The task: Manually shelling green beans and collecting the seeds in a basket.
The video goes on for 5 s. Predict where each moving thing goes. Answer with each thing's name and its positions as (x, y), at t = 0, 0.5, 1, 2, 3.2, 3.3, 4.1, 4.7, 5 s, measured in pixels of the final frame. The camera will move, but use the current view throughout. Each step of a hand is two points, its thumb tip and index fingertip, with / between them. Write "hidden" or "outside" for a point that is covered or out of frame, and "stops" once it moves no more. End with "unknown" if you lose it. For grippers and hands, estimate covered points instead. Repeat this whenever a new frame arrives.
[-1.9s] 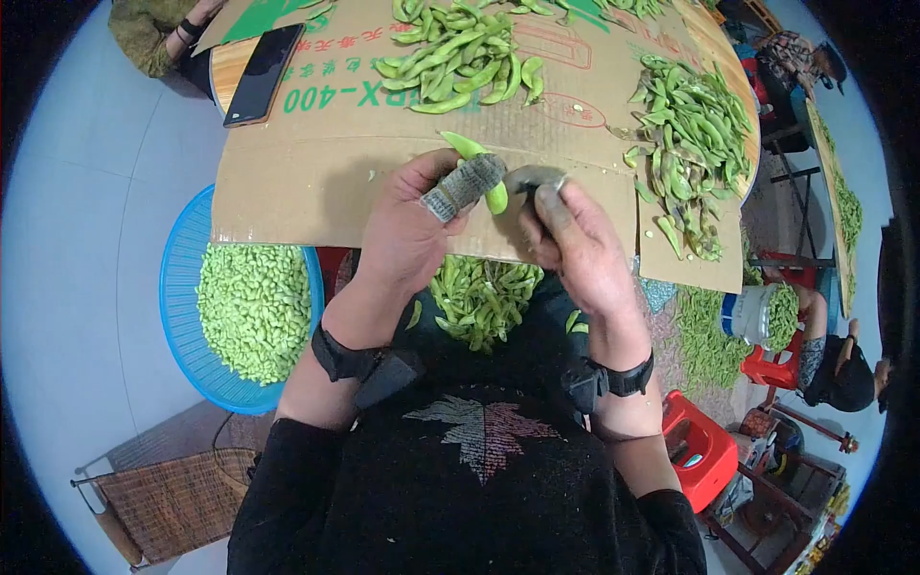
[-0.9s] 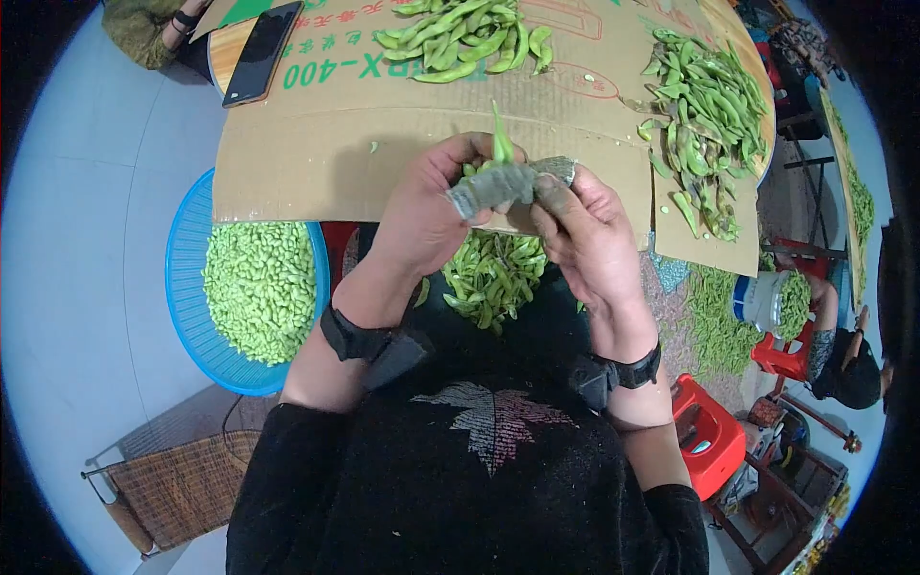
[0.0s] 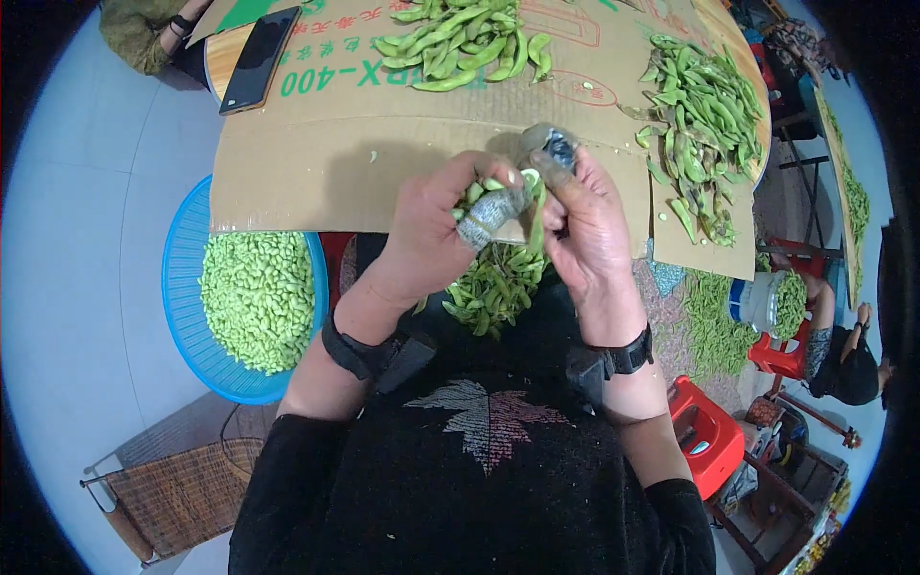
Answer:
small black shelling blade: (558, 149) (482, 80) (528, 171) (562, 193) (564, 131) (559, 131) (559, 158) (559, 175) (559, 191)
green bean pod: (446, 82) (444, 82) (481, 158) (508, 153) (515, 153) (512, 151) hidden hidden hidden
green bean pod: hidden hidden hidden hidden hidden hidden (511, 66) (520, 141) (516, 144)
handful of shelled beans: (476, 193) (408, 185) (433, 178) (483, 166) (490, 164) (488, 163) (439, 166) (460, 158) (472, 153)
left hand: (504, 203)/(507, 180) (412, 150)/(416, 148) (462, 147)/(480, 136) (520, 174)/(517, 164) (519, 161)/(501, 119) (518, 162)/(499, 121) (439, 146)/(448, 122) (505, 148)/(520, 125) (517, 150)/(523, 141)
right hand: (545, 158)/(538, 139) (479, 83)/(483, 66) (498, 175)/(507, 195) (540, 186)/(535, 208) (540, 132)/(533, 122) (535, 135)/(530, 124) (511, 80)/(543, 77) (558, 151)/(538, 163) (562, 168)/(542, 181)

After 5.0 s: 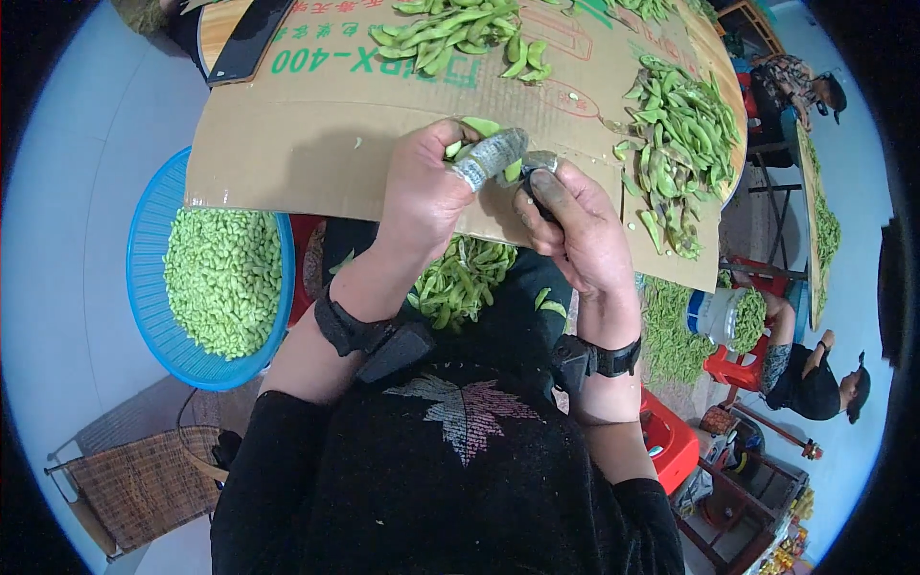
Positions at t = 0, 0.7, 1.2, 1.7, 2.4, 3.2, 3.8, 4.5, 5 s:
small black shelling blade: (536, 194) (541, 196) hidden hidden (492, 149) (518, 222) (513, 228) (528, 219) (555, 214)
green bean pod: (499, 145) (511, 162) (519, 182) (520, 217) hidden hidden hidden hidden hidden
long green bean pod: hidden (424, 156) (424, 156) (424, 156) (434, 132) (464, 150) (488, 162) (512, 158) (526, 146)
handful of shelled beans: (456, 149) (474, 164) (466, 184) hidden hidden hidden hidden hidden hidden
left hand: (500, 151)/(506, 143) (507, 180)/(511, 150) (507, 204)/(499, 169) (482, 253)/(509, 221) (195, 225)/(175, 198) (468, 184)/(469, 157) (478, 167)/(499, 148) (484, 157)/(506, 151) (502, 174)/(518, 138)
right hand: (542, 173)/(520, 183) (538, 179)/(526, 184) (578, 199)/(563, 193) (533, 197)/(531, 197) (471, 153)/(478, 142) (527, 197)/(503, 208) (518, 199)/(494, 207) (533, 187)/(507, 192) (555, 184)/(537, 187)

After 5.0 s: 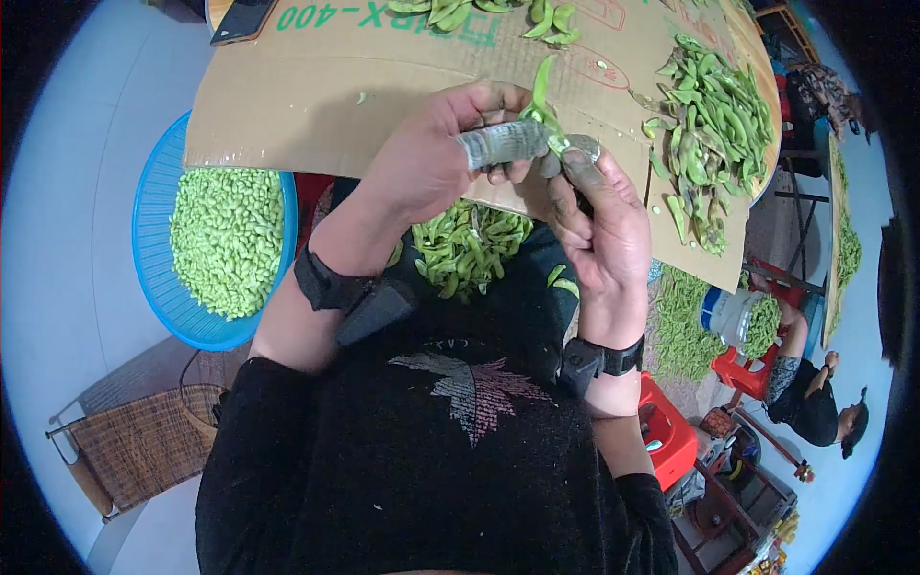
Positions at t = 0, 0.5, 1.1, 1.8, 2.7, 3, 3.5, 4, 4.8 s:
small black shelling blade: (575, 187) (585, 145) (604, 159) (583, 142) (590, 66) (588, 80) (550, 173) (565, 157) (560, 177)
long green bean pod: (543, 103) (557, 125) (562, 139) (520, 209) hidden hidden hidden hidden hidden
green bean pod: hidden hidden hidden hidden (544, 43) (549, 60) (519, 128) (517, 115) hidden
green bean pod: hidden hidden hidden hidden (571, 27) (571, 27) (571, 27) (571, 27) (544, 132)
handful of shelled beans: hidden hidden hidden hidden hidden hidden (467, 123) (478, 127) (485, 152)
left hand: (518, 136)/(539, 100) (520, 150)/(529, 129) (528, 150)/(548, 131) (535, 191)/(576, 151) (461, 124)/(485, 90) (477, 117)/(495, 74) (503, 139)/(516, 104) (514, 158)/(519, 117) (489, 131)/(523, 112)
right hand: (577, 154)/(556, 155) (561, 138)/(563, 132) (576, 144)/(573, 140) (571, 152)/(570, 129) (571, 62)/(586, 55) (561, 83)/(568, 75) (554, 151)/(529, 166) (544, 145)/(531, 162) (559, 152)/(544, 149)

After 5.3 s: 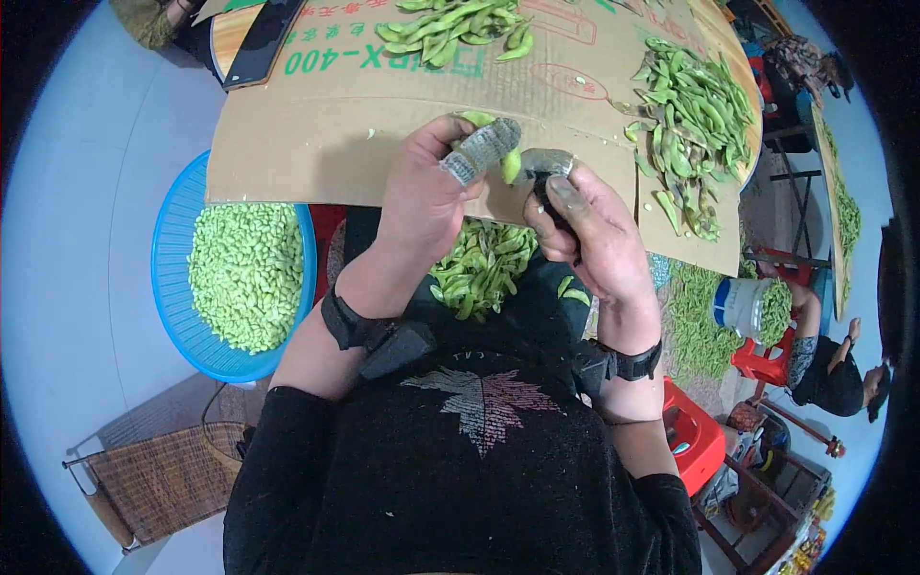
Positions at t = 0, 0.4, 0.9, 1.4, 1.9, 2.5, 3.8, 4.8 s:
green bean pod: (500, 141) (502, 146) (521, 143) (519, 185) hidden hidden hidden hidden
green bean pod: hidden hidden hidden hidden (523, 148) (495, 148) (509, 155) hidden
green bean pod: (517, 49) (517, 49) (517, 49) (517, 49) (517, 49) (517, 49) (517, 49) (511, 151)
handful of shelled beans: (469, 165) (457, 159) (470, 174) (482, 189) hidden hidden hidden hidden
left hand: (486, 151)/(489, 131) (496, 160)/(484, 157) (516, 172)/(526, 151) (520, 203)/(503, 126) (471, 135)/(477, 116) (508, 157)/(509, 143) (490, 182)/(509, 165) (499, 154)/(501, 137)
right hand: (553, 176)/(528, 188) (537, 176)/(516, 189) (542, 172)/(528, 178) (537, 167)/(533, 147) (563, 150)/(552, 144) (537, 171)/(520, 188) (558, 94)/(558, 99) (551, 174)/(523, 183)

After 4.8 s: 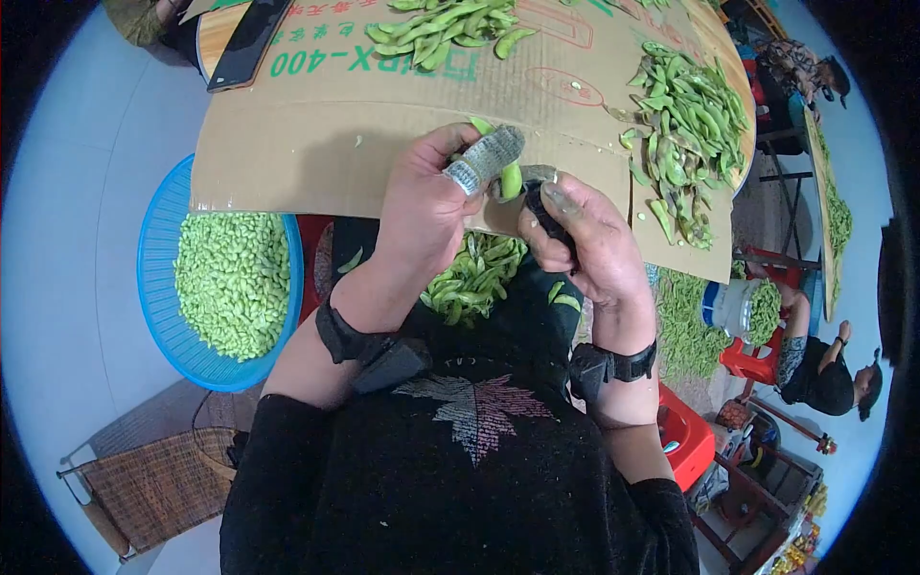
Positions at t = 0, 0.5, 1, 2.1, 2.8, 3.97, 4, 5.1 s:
small black shelling blade: (546, 216) (538, 227) hidden hidden (551, 204) (556, 182) (554, 181) (574, 123)
green bean pod: (503, 158) (511, 178) (518, 161) hidden hidden hidden hidden hidden
green bean pod: (512, 39) (512, 39) (512, 39) (508, 42) (505, 155) (519, 143) (517, 142) (540, 161)
handful of shelled beans: hidden hidden hidden (425, 167) hidden hidden hidden (482, 156)
left hand: (492, 164)/(494, 146) (508, 176)/(513, 172) (509, 187)/(519, 130) (426, 146)/(436, 130) (487, 167)/(493, 135) (504, 170)/(526, 127) (503, 169)/(523, 126) (502, 176)/(505, 149)
right hand: (545, 186)/(516, 194) (536, 199)/(518, 210) (594, 155)/(586, 142) (500, 50)/(527, 51) (551, 175)/(522, 187) (547, 149)/(543, 160) (545, 149)/(541, 159) (562, 127)/(556, 119)

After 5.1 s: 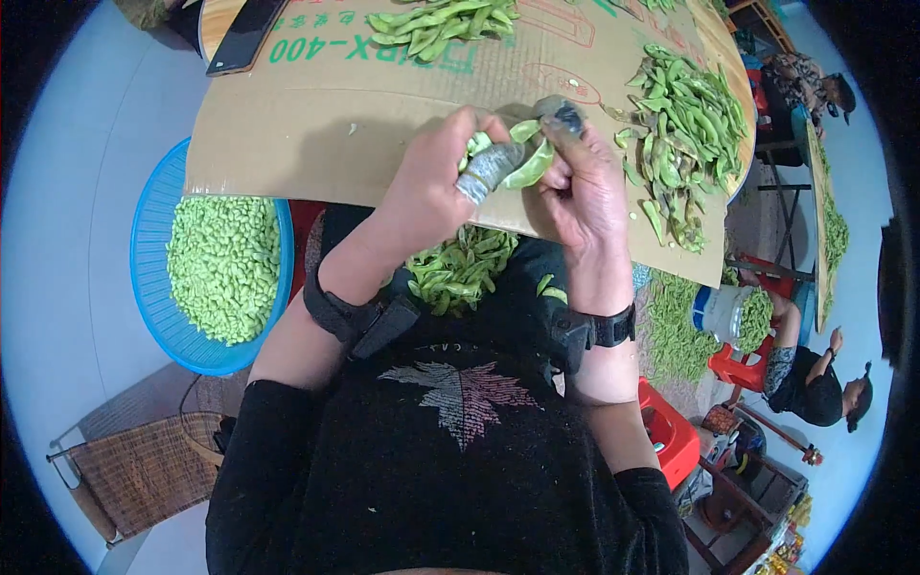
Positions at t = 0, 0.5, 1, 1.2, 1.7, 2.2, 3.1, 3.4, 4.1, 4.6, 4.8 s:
small black shelling blade: (568, 119) (581, 105) (530, 116) (531, 23) (597, 123) (575, 181) (578, 210) (571, 190) (556, 148) (545, 121) (547, 113)
green bean pod: hidden hidden hidden hidden (562, 102) (535, 140) (547, 162) (528, 134) (500, 142) (527, 159) (524, 147)
left hand: (493, 169)/(497, 142) (471, 172)/(495, 142) (217, 261)/(217, 246) (224, 259)/(215, 234) (484, 94)/(497, 47) (539, 143)/(550, 135) (541, 165)/(552, 157) (541, 147)/(539, 136) (475, 159)/(492, 88) (500, 186)/(528, 120) (492, 163)/(517, 115)
right hand: (556, 123)/(550, 115) (561, 106)/(558, 92) (511, 125)/(509, 119) (513, 27)/(528, 21) (585, 122)/(595, 125) (585, 162)/(558, 161) (570, 181)/(545, 170) (551, 172)/(549, 179) (541, 117)/(534, 109) (529, 124)/(531, 115) (537, 117)/(543, 113)

